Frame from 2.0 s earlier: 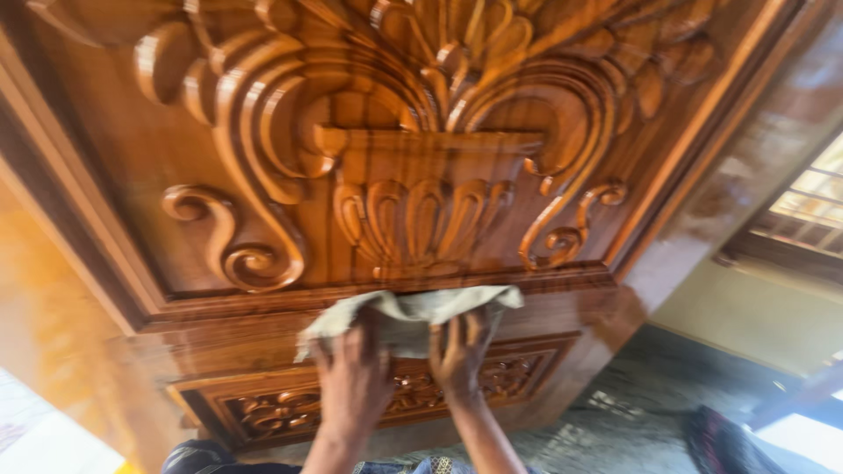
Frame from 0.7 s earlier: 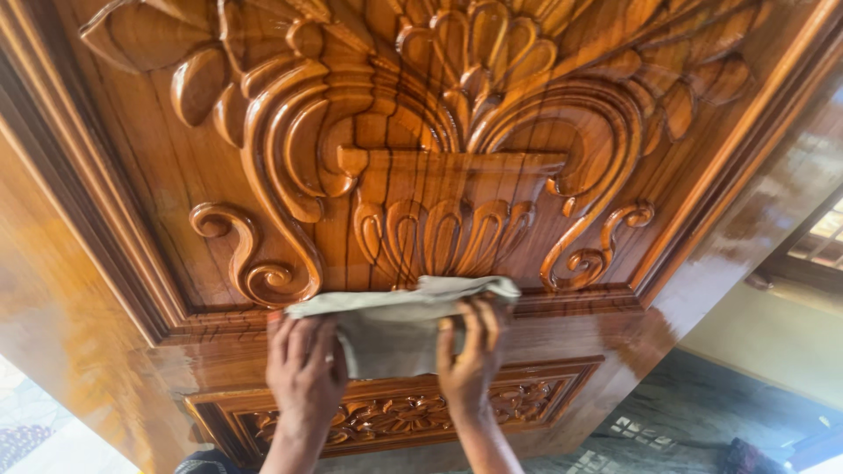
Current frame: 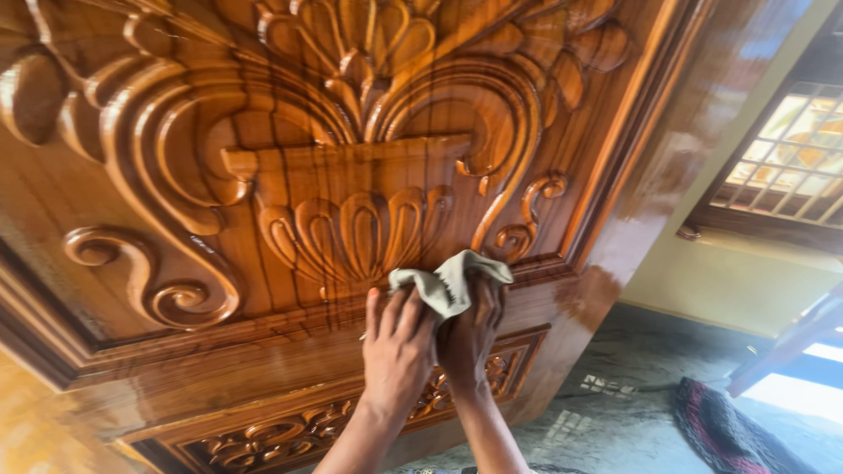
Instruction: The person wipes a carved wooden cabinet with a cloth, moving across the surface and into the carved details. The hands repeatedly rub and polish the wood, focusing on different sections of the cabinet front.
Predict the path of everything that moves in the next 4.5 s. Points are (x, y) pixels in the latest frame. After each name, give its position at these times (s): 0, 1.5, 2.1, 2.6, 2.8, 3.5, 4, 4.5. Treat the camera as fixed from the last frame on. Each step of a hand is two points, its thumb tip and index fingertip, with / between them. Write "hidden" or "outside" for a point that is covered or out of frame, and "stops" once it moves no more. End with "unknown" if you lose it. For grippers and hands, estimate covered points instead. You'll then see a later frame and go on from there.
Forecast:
pale gray-green cloth: (445, 287) (309, 320) (184, 349) (162, 332) (108, 279) (141, 279) (114, 351) outside
left hand: (428, 328)/(432, 304) (270, 361)/(264, 327) (141, 385)/(126, 362) (147, 368)/(109, 328) (90, 312)/(34, 251) (135, 332)/(124, 255) (120, 378)/(48, 347) outside
right hand: (442, 300)/(464, 274) (334, 322)/(341, 304) (213, 355)/(223, 326) (188, 361)/(187, 313) (153, 315)/(148, 258) (169, 312)/(167, 254) (145, 368)/(64, 361) outside

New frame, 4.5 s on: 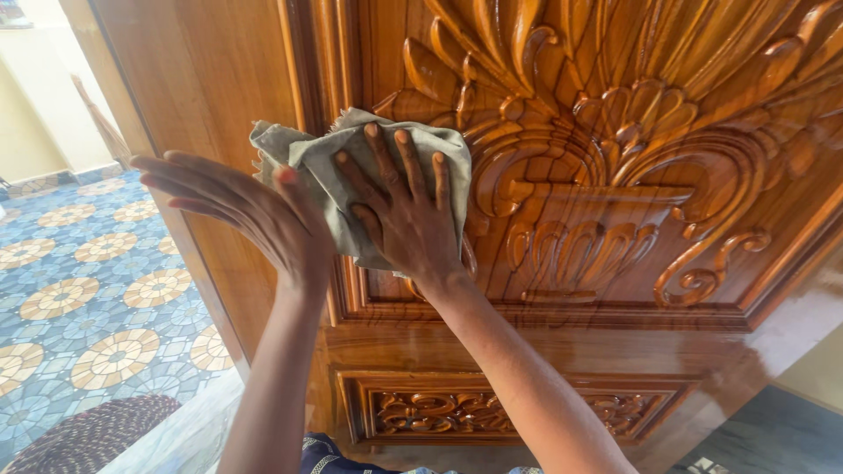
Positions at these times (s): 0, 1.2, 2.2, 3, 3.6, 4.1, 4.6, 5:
pale gray-green cloth: (369, 184) (561, 266) (553, 292) (638, 229) (487, 30) (641, 33) (617, 37) (779, 46)
left hand: (293, 180)/(184, 169) (545, 309)/(522, 266) (546, 304)/(530, 262) (615, 232)/(617, 178) (552, 49)/outside (593, 98)/outside (610, 91)/outside (764, 87)/outside
right hand: (353, 209)/(342, 161) (581, 281)/(595, 244) (552, 294)/(553, 264) (649, 206)/(720, 181) outside outside outside (814, 73)/outside

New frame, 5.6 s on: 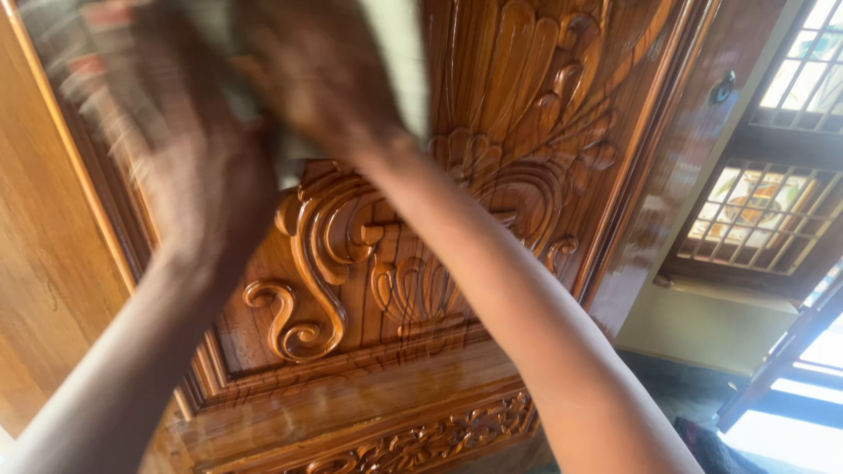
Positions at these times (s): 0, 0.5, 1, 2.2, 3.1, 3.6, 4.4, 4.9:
pale gray-green cloth: (230, 66) (363, 87) (559, 119) (457, 92) (582, 146) (264, 91) (606, 140) (559, 177)
left hand: (271, 106)/(162, 14) (416, 111)/(392, 19) (560, 172)/(592, 106) (486, 137)/(497, 57) (548, 181)/(577, 138) (291, 138)/(258, 38) (618, 158)/(652, 91) (558, 177)/(595, 126)
right hand: (342, 49)/outside (415, 54)/outside (608, 162)/(641, 120) (491, 72)/(513, 17) (595, 122)/(637, 84) (233, 78)/outside (628, 140)/(653, 97) (573, 182)/(617, 142)

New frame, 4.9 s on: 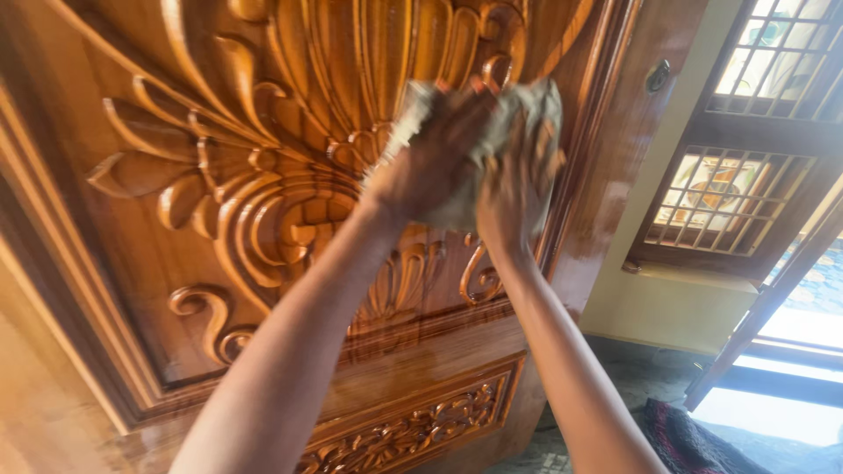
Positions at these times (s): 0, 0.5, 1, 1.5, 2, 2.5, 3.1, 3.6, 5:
pale gray-green cloth: (474, 155) (69, 78) (336, 81) (499, 99) (218, 85) (370, 172) (539, 130) (243, 62) (368, 67)
left hand: (472, 155)/(498, 103) (103, 103)/outside (354, 96)/(359, 21) (503, 133)/(526, 68) (248, 112)/(217, 8) (381, 219)/(391, 158) (526, 148)/(556, 95) (248, 77)/outside (360, 103)/(355, 15)
right hand: (491, 159)/(526, 118) (89, 73)/outside (385, 48)/outside (508, 103)/(545, 61) (241, 55)/outside (386, 181)/(402, 135) (543, 137)/(573, 95) (248, 46)/outside (369, 60)/outside

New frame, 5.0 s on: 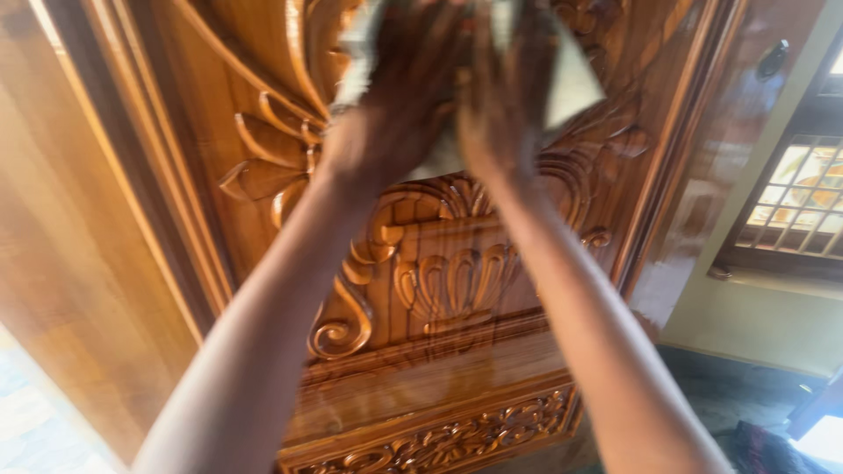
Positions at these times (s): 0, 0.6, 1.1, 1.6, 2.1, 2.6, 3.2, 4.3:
pale gray-green cloth: (464, 79) (338, 90) (593, 110) (563, 199) (332, 103) (448, 258) (567, 77) (435, 96)
left hand: (456, 114)/(458, 32) (374, 132)/(360, 49) (612, 165)/(639, 101) (559, 237)/(590, 191) (348, 123)/(336, 50) (459, 304)/(478, 245) (599, 110)/(608, 45) (380, 104)/(373, 57)
right hand: (463, 72)/(487, 7) (362, 100)/(372, 31) (624, 130)/(656, 84) (572, 219)/(600, 181) (356, 85)/(364, 30) (458, 280)/(481, 235) (604, 103)/(619, 64) (409, 98)/(417, 42)

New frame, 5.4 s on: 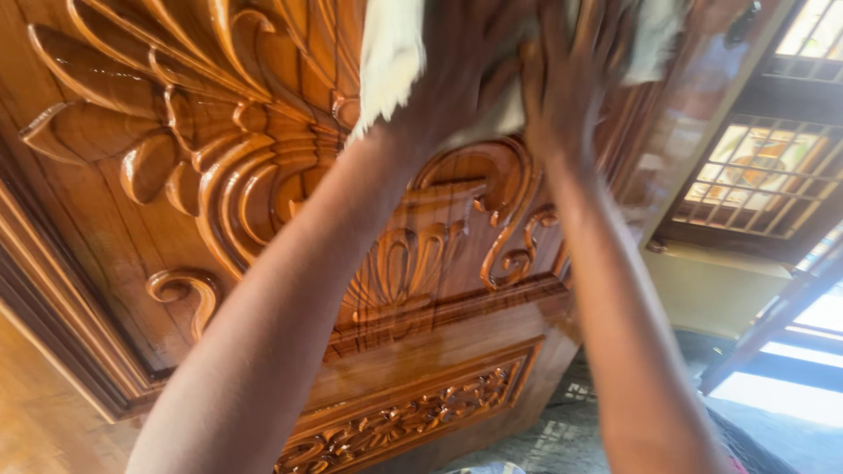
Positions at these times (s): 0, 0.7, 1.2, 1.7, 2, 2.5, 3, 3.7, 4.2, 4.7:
pale gray-green cloth: (507, 63) (473, 178) (276, 40) (308, 274) (377, 280) (316, 251) (323, 368) (369, 340) (251, 400) (415, 344)
left hand: (528, 32)/outside (469, 148)/(496, 113) unknown
right hand: (534, 51)/(543, 7) (492, 186)/(518, 140) (304, 7)/outside (315, 279)/(323, 235) (384, 291)/(398, 252) (336, 243)/(331, 205) (358, 355)/(362, 329) (394, 324)/(407, 311) (304, 380)/(303, 364) (463, 317)/(482, 304)

